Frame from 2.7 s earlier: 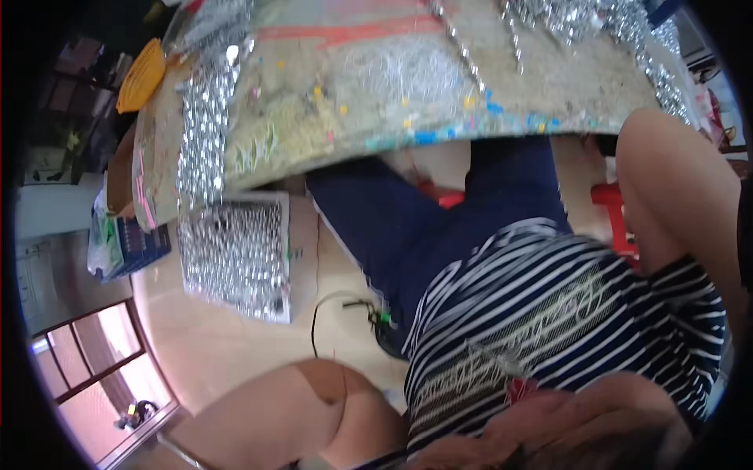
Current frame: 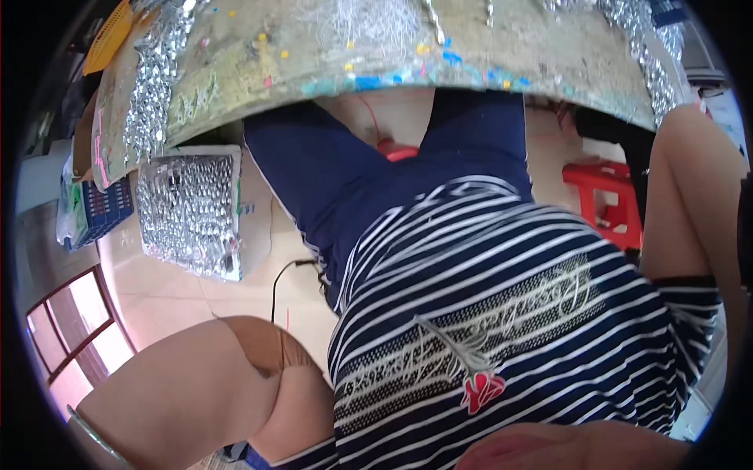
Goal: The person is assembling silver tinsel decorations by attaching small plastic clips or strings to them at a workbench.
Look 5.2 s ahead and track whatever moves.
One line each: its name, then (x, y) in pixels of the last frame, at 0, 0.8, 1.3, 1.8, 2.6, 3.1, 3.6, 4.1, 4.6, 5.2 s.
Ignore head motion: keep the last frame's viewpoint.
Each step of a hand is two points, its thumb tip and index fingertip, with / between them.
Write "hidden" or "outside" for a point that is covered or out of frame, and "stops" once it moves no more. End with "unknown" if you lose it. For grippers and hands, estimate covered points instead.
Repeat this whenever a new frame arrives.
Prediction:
twisted silver icicle ornament: (434, 18) (434, 18) (434, 18) (434, 18) (434, 18) (434, 18) (434, 18) outside outside (352, 58)

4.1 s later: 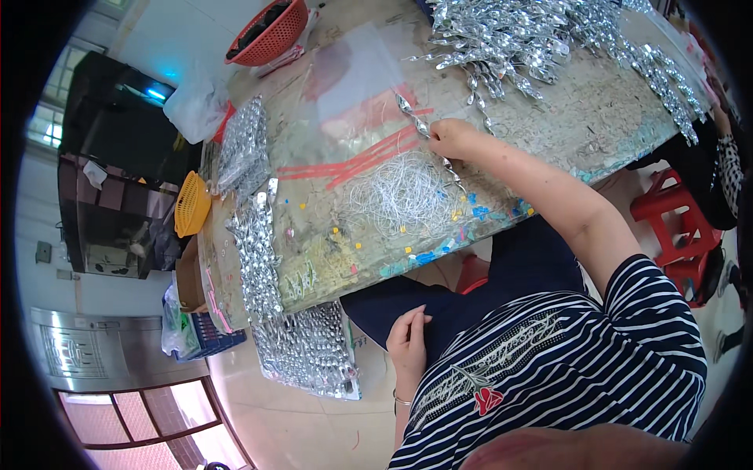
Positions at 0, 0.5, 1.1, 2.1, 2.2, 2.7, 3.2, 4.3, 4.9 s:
twisted silver icicle ornament: (428, 137) (429, 152) (401, 260) (416, 321) (418, 322) (393, 362) stops
thin silver string: hidden hidden hidden (433, 303) (436, 303) (457, 293) (455, 282) (449, 273) (446, 284)
left hand: (418, 316)/(419, 308) (420, 222)/(416, 202) (325, 212)/(333, 193) (420, 314)/(439, 310) (424, 316)/(442, 309) (458, 303)/(458, 299) (450, 297)/(453, 286) (432, 285)/(434, 277) (428, 285)/(432, 279)
right hand: (429, 144)/(436, 144) (446, 161)/(449, 161) (446, 271)/(446, 262) (441, 302)/(446, 307) (443, 300)/(448, 306) (454, 288)/(460, 294) (458, 269)/(464, 276) (458, 261)/(466, 268) (454, 277)/(458, 278)

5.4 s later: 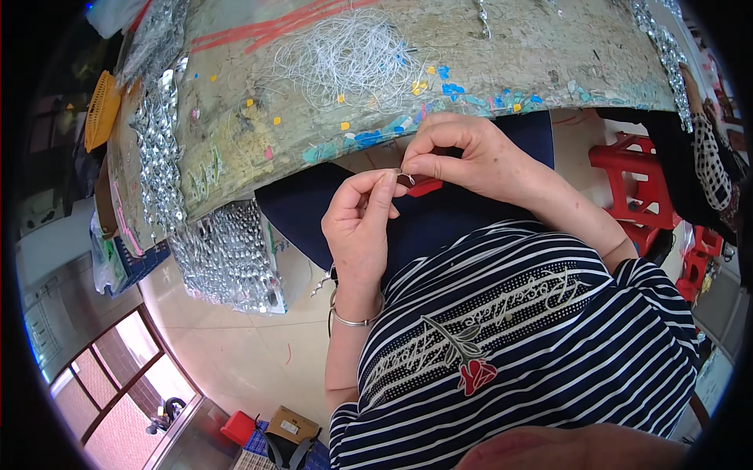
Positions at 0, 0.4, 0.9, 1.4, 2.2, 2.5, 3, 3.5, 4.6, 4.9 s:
thin silver string: (409, 179) (411, 173) (408, 170) (395, 166) (407, 166) (409, 156) (384, 168) (397, 172) (388, 170) (390, 170)
right hand: (415, 171)/(415, 167) (415, 164)/(420, 160) (415, 156)/(423, 157) (415, 148)/(402, 154) (422, 147)/(433, 143) (423, 136)/(425, 158) (412, 186)/(403, 180) (400, 168)/(409, 172) stops

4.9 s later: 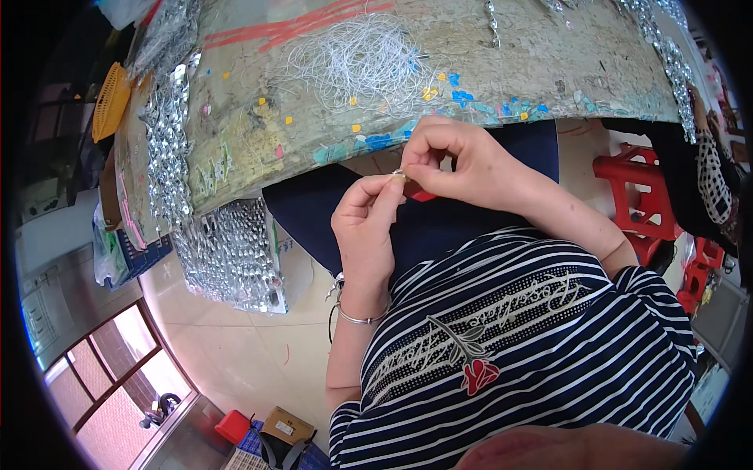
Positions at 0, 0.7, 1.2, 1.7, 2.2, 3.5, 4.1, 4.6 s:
twisted silver icicle ornament: (338, 282) (333, 284) (328, 280) (397, 195) (218, 153) hidden hidden hidden
twisted silver icicle ornament: (493, 21) (493, 21) (493, 21) (493, 21) (493, 21) (331, 95) (352, 116) (373, 155)
thin silver string: (399, 173) (406, 179) (437, 168) hidden hidden hidden hidden hidden
left hand: (395, 184)/(399, 178) (404, 188)/(403, 182) (417, 205)/(420, 199) (388, 233)/(383, 212) (232, 223)/(229, 217) (287, 91)/(273, 73) (338, 137)/(354, 137) (370, 173)/(374, 153)
right hand: (413, 174)/(417, 172) (412, 173)/(412, 175) (448, 98)/(450, 111) (476, 53)/(478, 64) (457, 69)/(437, 71) (412, 178)/(399, 162) (448, 65)/(453, 59) (484, 23)/(483, 35)

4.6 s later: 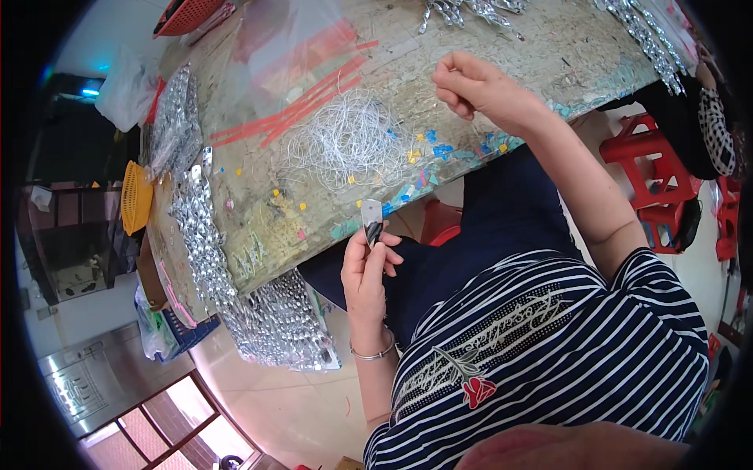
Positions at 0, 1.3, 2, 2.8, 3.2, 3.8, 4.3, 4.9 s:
twisted silver icicle ornament: (373, 231) (385, 246) (360, 262) (384, 240) (388, 241) (387, 243) (387, 245) (381, 245)
thin silver string: (421, 99) (427, 222) (417, 229) (408, 225) (403, 214) (403, 209) (401, 209) (404, 222)
left hand: (379, 241)/(380, 222) (411, 247)/(416, 239) (388, 253)/(390, 249) (391, 245)/(400, 227) (399, 248)/(392, 222) (397, 251)/(392, 226) (397, 253)/(400, 232) (390, 252)/(394, 234)
right hand: (436, 78)/(440, 89) (434, 206)/(439, 203) (458, 194)/(445, 181) (425, 221)/(424, 217) (422, 211)/(419, 216) (419, 208)/(418, 209) (417, 208)/(418, 207) (426, 228)/(425, 223)

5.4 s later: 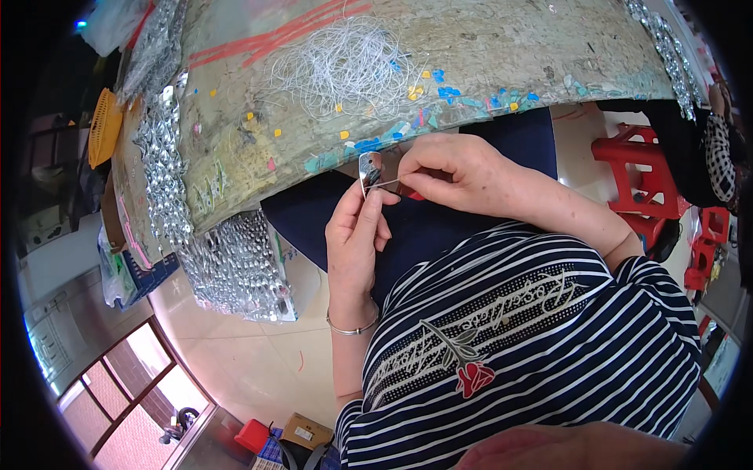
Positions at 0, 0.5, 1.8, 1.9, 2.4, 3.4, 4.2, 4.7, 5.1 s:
twisted silver icicle ornament: (371, 180) (374, 183) (371, 186) (371, 186) (383, 188) (412, 195) (357, 245) (320, 279) (319, 276)
thin silver string: (388, 182) (394, 156) (395, 172) (394, 172) (390, 165) (418, 180) (400, 176) (405, 167) (388, 163)
left hand: (375, 194)/(379, 175) (378, 197)/(377, 175) (373, 198)/(379, 182) (372, 198)/(376, 182) (395, 205)/(381, 168) (411, 200)/(411, 187) (373, 200)/(375, 190) (388, 191)/(393, 184) (399, 178)/(406, 169)
right hand: (412, 184)/(412, 178) (415, 160)/(415, 157) (418, 173)/(418, 168) (417, 175)/(417, 168) (411, 172)/(413, 165) (398, 180)/(396, 185) (431, 149)/(434, 148) (428, 147)/(430, 144) (416, 162)/(418, 157)

